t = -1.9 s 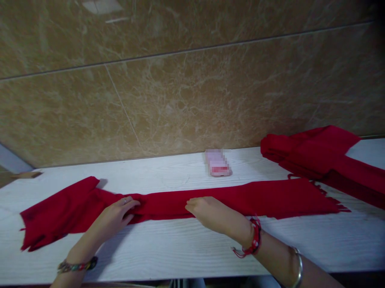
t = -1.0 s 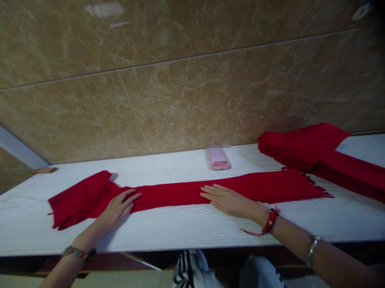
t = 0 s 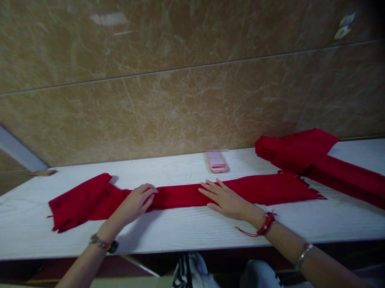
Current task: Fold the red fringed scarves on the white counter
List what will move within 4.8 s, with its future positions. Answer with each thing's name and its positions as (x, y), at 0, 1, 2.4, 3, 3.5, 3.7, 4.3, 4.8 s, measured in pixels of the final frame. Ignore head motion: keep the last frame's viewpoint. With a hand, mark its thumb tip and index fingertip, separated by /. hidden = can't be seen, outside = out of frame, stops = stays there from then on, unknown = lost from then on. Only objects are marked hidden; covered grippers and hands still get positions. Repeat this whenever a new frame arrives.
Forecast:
long red fringed scarf: (170, 197) (160, 198) (158, 198) (147, 203) stops
left hand: (154, 197)/(160, 194) (192, 202)/(188, 184) (190, 201)/(186, 184) (109, 199)/(118, 197) (100, 211)/(111, 205) (99, 211)/(110, 200) (44, 189)/(43, 183) (90, 201)/(109, 197)
right hand: (208, 207)/(198, 192) (198, 199)/(195, 185) (211, 200)/(206, 187) (156, 212)/(150, 203) (164, 208)/(153, 206) (164, 209)/(152, 206) stops

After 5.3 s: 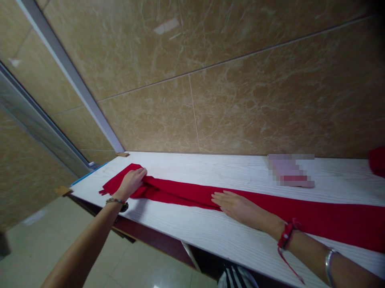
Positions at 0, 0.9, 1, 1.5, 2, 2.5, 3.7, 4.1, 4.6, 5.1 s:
long red fringed scarf: (203, 196) (206, 197) (207, 196) (221, 197) (203, 194) (202, 192) (212, 193) (216, 193) (217, 198) (214, 198)
left hand: (141, 180)/(147, 176) (192, 197)/(195, 187) (191, 197)/(192, 186) (211, 198)/(212, 185) (240, 202)/(237, 188) (234, 199)/(233, 186) (278, 207)/(273, 191) (280, 207)/(274, 192) (221, 189)/(224, 184) (227, 190)/(226, 189)
right hand: (222, 206)/(211, 202) (226, 216)/(214, 201) (232, 214)/(221, 198) (257, 223)/(247, 199) (272, 214)/(264, 194) outside (337, 215)/(323, 196) outside (269, 221)/(261, 214) (252, 218)/(246, 218)

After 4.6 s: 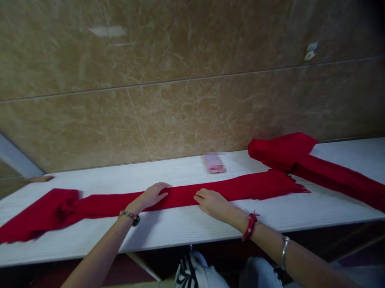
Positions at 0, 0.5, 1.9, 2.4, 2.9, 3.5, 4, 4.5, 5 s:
long red fringed scarf: (162, 200) (160, 201) (169, 184) (228, 171) (245, 183) (251, 178) (239, 179) stops
left hand: (167, 192)/(171, 186) (172, 191)/(173, 190) (184, 169)/(181, 173) (255, 144)/(260, 145) (270, 167)/(275, 167) (245, 188)/(249, 176) (224, 186)/(233, 179) (232, 184)/(240, 176) (231, 181)/(236, 178)
right hand: (199, 205)/(195, 202) (187, 207)/(184, 209) (194, 186)/(189, 184) (285, 157)/(271, 152) (297, 181)/(284, 174) (298, 180)/(284, 171) (290, 175)/(282, 174) (279, 174)/(273, 175) (274, 168)/(270, 170)

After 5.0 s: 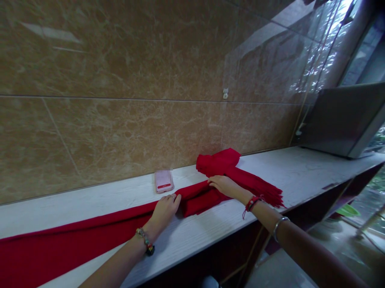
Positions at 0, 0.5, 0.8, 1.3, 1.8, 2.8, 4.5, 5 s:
long red fringed scarf: (183, 198) (183, 201) (186, 202) (191, 199) (193, 197) (161, 214) (125, 230) (125, 231)
left hand: (173, 203)/(179, 198) (172, 216)/(181, 206) (182, 219)/(184, 203) (179, 209)/(190, 199) (182, 202)/(192, 196) (146, 228)/(149, 211) (18, 243)/(34, 236) (6, 247)/(21, 240)
right hand: (209, 184)/(208, 185) (219, 199)/(213, 198) (219, 204)/(212, 197) (223, 192)/(213, 189) (224, 191)/(214, 188) (194, 193)/(191, 185) (130, 225)/(129, 207) (132, 223)/(128, 224)

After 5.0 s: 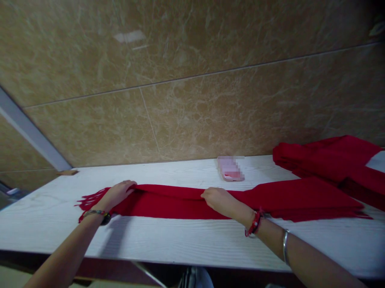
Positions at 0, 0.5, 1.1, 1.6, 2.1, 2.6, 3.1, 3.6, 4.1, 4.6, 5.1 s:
long red fringed scarf: (197, 203) (197, 204) (192, 206) (193, 206) (188, 207) (197, 206) (196, 206) (199, 205) (178, 208) (194, 207) (198, 207)
left hand: (132, 189)/(137, 186) (107, 203)/(115, 196) (96, 204)/(105, 197) (83, 200)/(88, 196) (86, 215)/(94, 201) (80, 212)/(95, 198) (81, 210)/(96, 197) (80, 215)/(96, 199) (151, 216)/(157, 202) (169, 213)/(175, 199) (184, 212)/(190, 199)
right hand: (206, 200)/(202, 199) (210, 205)/(202, 207) (209, 207)/(196, 204) (211, 203)/(198, 198) (200, 213)/(188, 208) (167, 214)/(159, 212) (170, 217)/(160, 215) (170, 219)/(160, 218) (193, 212)/(181, 208) (213, 216)/(200, 211) (216, 228)/(205, 210)

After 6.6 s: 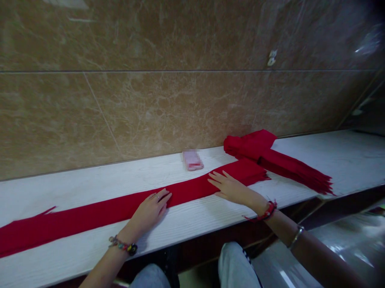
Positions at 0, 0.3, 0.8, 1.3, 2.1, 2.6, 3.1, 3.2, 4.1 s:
long red fringed scarf: (177, 193) (181, 192) (181, 192) (183, 192) (177, 192) (172, 194) (175, 192) (175, 193) (164, 197)
left hand: (167, 205)/(172, 196) (171, 209)/(176, 196) (168, 205)/(173, 196) (157, 205)/(178, 194) (161, 203)/(170, 197) (146, 208)/(160, 196) (144, 206)/(158, 195) (147, 206)/(160, 194) (157, 194)/(165, 188)
right hand: (215, 194)/(209, 183) (220, 193)/(210, 191) (212, 195)/(204, 192) (197, 201)/(192, 195) (190, 198)/(182, 193) (206, 197)/(194, 190) (215, 191)/(207, 187) (216, 191)/(207, 187) (175, 204)/(171, 202)

